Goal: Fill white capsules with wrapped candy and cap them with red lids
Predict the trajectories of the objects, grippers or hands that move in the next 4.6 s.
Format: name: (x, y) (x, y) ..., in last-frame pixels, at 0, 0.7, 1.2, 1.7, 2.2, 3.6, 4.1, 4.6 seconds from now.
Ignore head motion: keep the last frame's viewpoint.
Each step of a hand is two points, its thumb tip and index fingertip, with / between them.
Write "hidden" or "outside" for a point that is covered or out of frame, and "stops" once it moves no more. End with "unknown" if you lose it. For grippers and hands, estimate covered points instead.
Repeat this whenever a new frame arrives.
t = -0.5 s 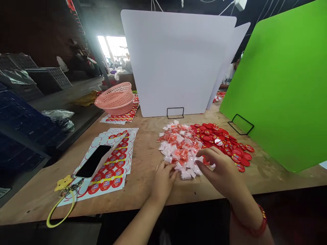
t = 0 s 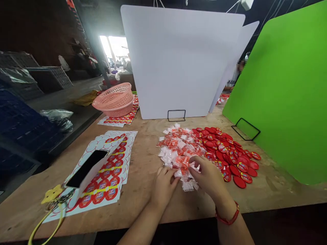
left hand: (178, 177)/(179, 170) (178, 178)/(181, 168) (176, 178)/(180, 169) (177, 183)/(183, 176) (172, 183)/(174, 170) (188, 193)/(186, 182) (186, 191)/(188, 187) (185, 188)/(186, 187)
right hand: (192, 166)/(190, 163) (192, 160)/(190, 158) (189, 162)/(185, 159) (192, 165)/(195, 155) (179, 161)/(181, 151) (187, 149)/(188, 143) (193, 142)/(192, 139) (193, 140)/(191, 140)

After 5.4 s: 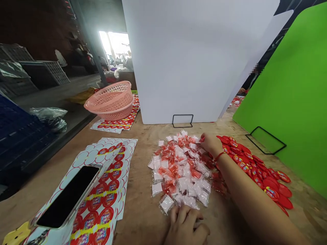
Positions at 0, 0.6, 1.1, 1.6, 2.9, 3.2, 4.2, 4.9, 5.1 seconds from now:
right hand: (202, 142)/(202, 138) (185, 139)/(187, 136) (187, 137)/(187, 137) (175, 143)/(178, 141) outside (234, 243)/(232, 239) unknown

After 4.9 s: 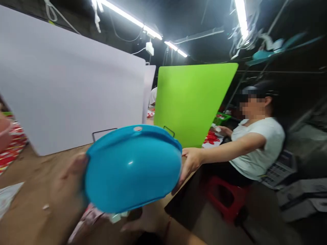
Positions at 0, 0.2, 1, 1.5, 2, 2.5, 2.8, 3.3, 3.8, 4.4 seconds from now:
stack of white capsule cups: hidden hidden hidden hidden hidden hidden hidden hidden (119, 208) (139, 206)

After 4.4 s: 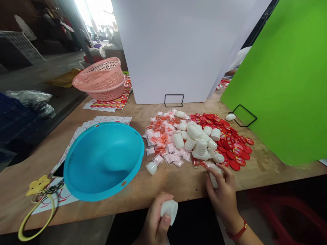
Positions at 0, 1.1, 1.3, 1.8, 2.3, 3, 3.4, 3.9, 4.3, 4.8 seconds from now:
white capsule cup: (169, 211) (157, 188) (155, 193) (155, 185) (149, 185) (146, 185) (143, 186) (148, 188) (150, 202) (150, 211)
stack of white capsule cups: (214, 177) (148, 163) stops
pale pink wrapped candy: hidden (176, 161) (169, 159) (155, 174) (148, 184) (145, 184) (146, 185) (146, 188) hidden hidden
left hand: (164, 213)/(169, 198) (158, 193)/(160, 180) (156, 198)/(158, 184) (157, 192)/(152, 175) (150, 192)/(148, 177) (149, 191)/(147, 174) (143, 189)/(146, 178) (137, 188)/(145, 178) (143, 191)/(153, 187) (145, 206)/(152, 198)
right hand: (207, 176)/(206, 167) (176, 165)/(175, 158) (173, 160)/(170, 156) (160, 173)/(159, 171) (158, 174)/(153, 175) (152, 179)/(147, 180) (151, 197)/(137, 188) (171, 174)/(168, 161) (153, 218)/(144, 191) (172, 212)/(160, 199)

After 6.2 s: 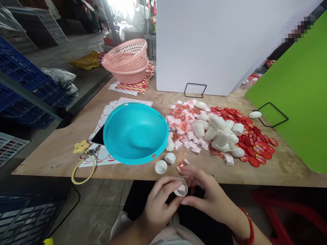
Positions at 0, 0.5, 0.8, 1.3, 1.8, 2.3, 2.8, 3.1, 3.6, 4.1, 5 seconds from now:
white capsule cup: (180, 187) (177, 187) (179, 189) (180, 187) (174, 186) (94, 195) (112, 200) (158, 206) (175, 186) (200, 187) (207, 205)
white capsule cup: (161, 167) (161, 167) (161, 167) (161, 167) (161, 167) (155, 172) (147, 178) (171, 124) hidden hidden (170, 109)
pale pink wrapped candy: (181, 187) (177, 182) (178, 183) (180, 182) (175, 181) (95, 190) (116, 193) (160, 199) (176, 181) (199, 182) hidden
red wrapped candy: (182, 165) (185, 175) (187, 183) (180, 190) (175, 189) (94, 198) (112, 200) (159, 209) (177, 188) (203, 191) hidden
left hand: (180, 196)/(180, 185) (176, 193)/(177, 182) (178, 194)/(175, 181) (179, 191)/(181, 184) (178, 193)/(180, 190) (98, 203)/(97, 200) (112, 201)/(113, 201) (158, 212)/(159, 209) (174, 190)/(175, 190) (200, 192)/(200, 193) (205, 214)/(209, 214)
right hand: (183, 195)/(182, 168) (195, 183)/(189, 180) (192, 187)/(189, 183) (187, 197)/(178, 187) (243, 162)/(247, 157) (118, 184)/(101, 175) (148, 180)/(146, 170) (171, 129)/(170, 122) (219, 144)/(224, 131) (255, 164)/(252, 162) (205, 181)/(205, 182)

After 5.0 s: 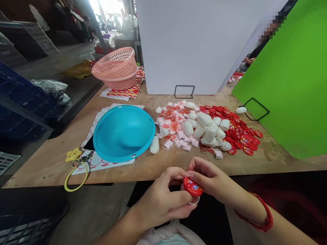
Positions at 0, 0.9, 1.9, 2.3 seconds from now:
white capsule cup: (192, 195) (179, 196) (176, 194) (178, 197)
red oval lid: (193, 186) (186, 189) (216, 208) (207, 228)
left hand: (190, 204)/(193, 203) (185, 209)/(177, 191) (182, 203)/(176, 194) (188, 210)/(177, 203)
right hand: (186, 173)/(189, 175) (189, 209)/(180, 178) (221, 211)/(200, 200) (209, 227)/(194, 217)

